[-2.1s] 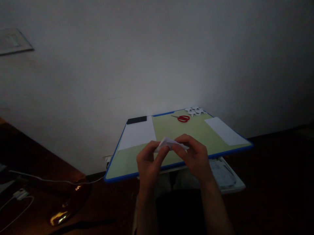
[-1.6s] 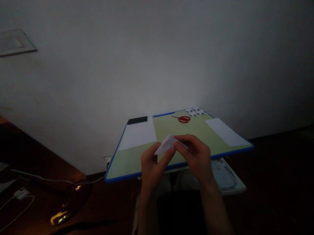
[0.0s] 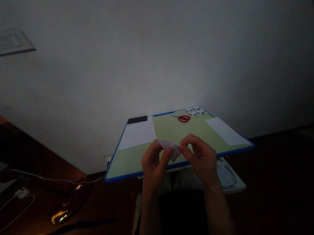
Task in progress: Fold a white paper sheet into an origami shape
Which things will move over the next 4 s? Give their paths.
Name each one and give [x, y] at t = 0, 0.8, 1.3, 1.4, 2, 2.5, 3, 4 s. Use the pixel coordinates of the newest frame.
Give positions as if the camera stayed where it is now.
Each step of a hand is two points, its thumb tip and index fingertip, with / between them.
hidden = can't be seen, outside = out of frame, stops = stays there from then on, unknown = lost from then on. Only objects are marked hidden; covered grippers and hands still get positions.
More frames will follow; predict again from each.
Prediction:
white folded origami paper: [173, 148] [166, 150] [171, 143] stops
left hand: [170, 149]/[170, 149] [164, 146]/[165, 150] [173, 150]/[170, 146] [172, 149]/[171, 148] [167, 148]/[168, 150] stops
right hand: [179, 145]/[180, 148] [172, 150]/[172, 152] [177, 142]/[178, 145] [178, 140]/[179, 143] [176, 145]/[179, 148] [174, 146]/[176, 148] [171, 147]/[172, 147] [173, 147]/[175, 143]

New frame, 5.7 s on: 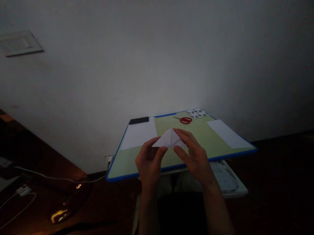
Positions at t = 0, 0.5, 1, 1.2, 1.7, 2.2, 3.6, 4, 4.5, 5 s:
white folded origami paper: [170, 139] [171, 142] [179, 140] [176, 142] [171, 143] [170, 148] [171, 150] [172, 150] [175, 151] [176, 152]
left hand: [166, 145]/[159, 138] [169, 148]/[156, 135] [168, 147]/[166, 142] [171, 147]/[168, 143] [172, 145]/[168, 142] [176, 149]/[173, 146] [177, 152]/[175, 143] [180, 151]/[177, 144] [178, 147]/[179, 145] [180, 149]/[177, 147]
right hand: [174, 147]/[173, 131] [175, 152]/[174, 145] [181, 147]/[179, 147] [176, 147]/[176, 148] [175, 144]/[174, 135] [176, 145]/[173, 136] [180, 149]/[178, 151] [181, 147]/[178, 147] [181, 145]/[175, 139] [179, 144]/[177, 138]

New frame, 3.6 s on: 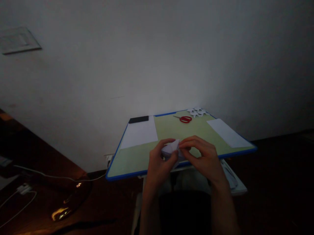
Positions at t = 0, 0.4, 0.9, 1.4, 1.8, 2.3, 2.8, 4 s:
white folded origami paper: [173, 149] [174, 149] [176, 150] [177, 151] [177, 153] [177, 152] [179, 153] [174, 151]
left hand: [178, 151]/[176, 142] [181, 150]/[178, 143] [180, 146]/[180, 144] [182, 149]/[178, 146] [180, 148]/[179, 146] [183, 152]/[182, 146] [185, 153]/[182, 149] [183, 152]/[171, 141]
right hand: [181, 148]/[179, 150] [182, 147]/[180, 146] [182, 144]/[176, 138] [180, 144]/[178, 137] [180, 142]/[178, 140] [181, 142]/[178, 140] [181, 143]/[180, 140] [177, 146]/[178, 151]

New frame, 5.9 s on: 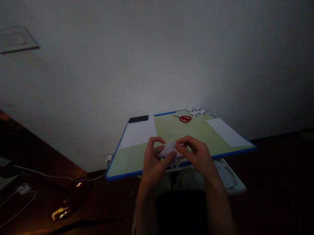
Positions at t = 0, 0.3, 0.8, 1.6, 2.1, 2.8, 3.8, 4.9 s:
white folded origami paper: [171, 151] [170, 145] [165, 143] [167, 136] [165, 137] [162, 139] [164, 139] [166, 139]
left hand: [178, 151]/[163, 143] [168, 145]/[159, 134] [169, 145]/[163, 142] [170, 143]/[159, 136] [168, 139]/[166, 137] [166, 140]/[165, 140] [169, 141]/[168, 141] [173, 142]/[168, 136]
right hand: [176, 145]/[176, 145] [176, 141]/[176, 141] [173, 142]/[174, 142] [174, 144]/[179, 141] [169, 147]/[175, 143] [173, 148]/[170, 140] [177, 150]/[172, 140] [178, 141]/[176, 142]

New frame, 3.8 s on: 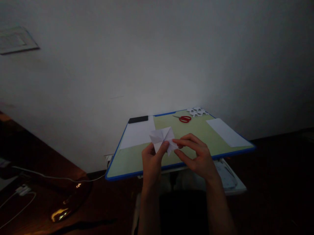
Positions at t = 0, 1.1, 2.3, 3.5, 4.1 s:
white folded origami paper: [164, 140] [165, 140] [165, 144] [169, 150] [170, 149]
left hand: [168, 141]/[168, 142] [173, 143]/[168, 137] [175, 147]/[163, 136] [177, 150]/[172, 148] [177, 151]/[174, 145]
right hand: [176, 150]/[172, 141] [177, 142]/[176, 143] [176, 144]/[177, 143] [176, 144]/[176, 144] [178, 141]/[178, 142]

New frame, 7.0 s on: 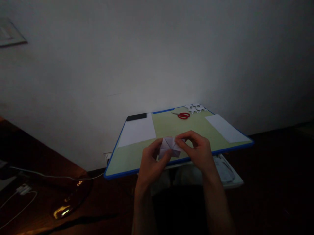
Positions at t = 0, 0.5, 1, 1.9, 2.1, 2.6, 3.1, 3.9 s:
white folded origami paper: [169, 147] [168, 147] [167, 149] [170, 156] [164, 154] [167, 155] [166, 153] [168, 143]
left hand: [173, 150]/[173, 144] [173, 148]/[172, 146] [174, 147]/[172, 149] [172, 153]/[168, 161] [166, 151]/[164, 156] [172, 152]/[168, 161] [173, 151]/[169, 159] [166, 143]/[159, 134]
right hand: [176, 140]/[176, 140] [174, 140]/[174, 141] [173, 142]/[173, 143] [176, 145]/[175, 150] [185, 138]/[183, 141] [172, 148]/[174, 153] [171, 148]/[171, 150] [174, 145]/[176, 143]

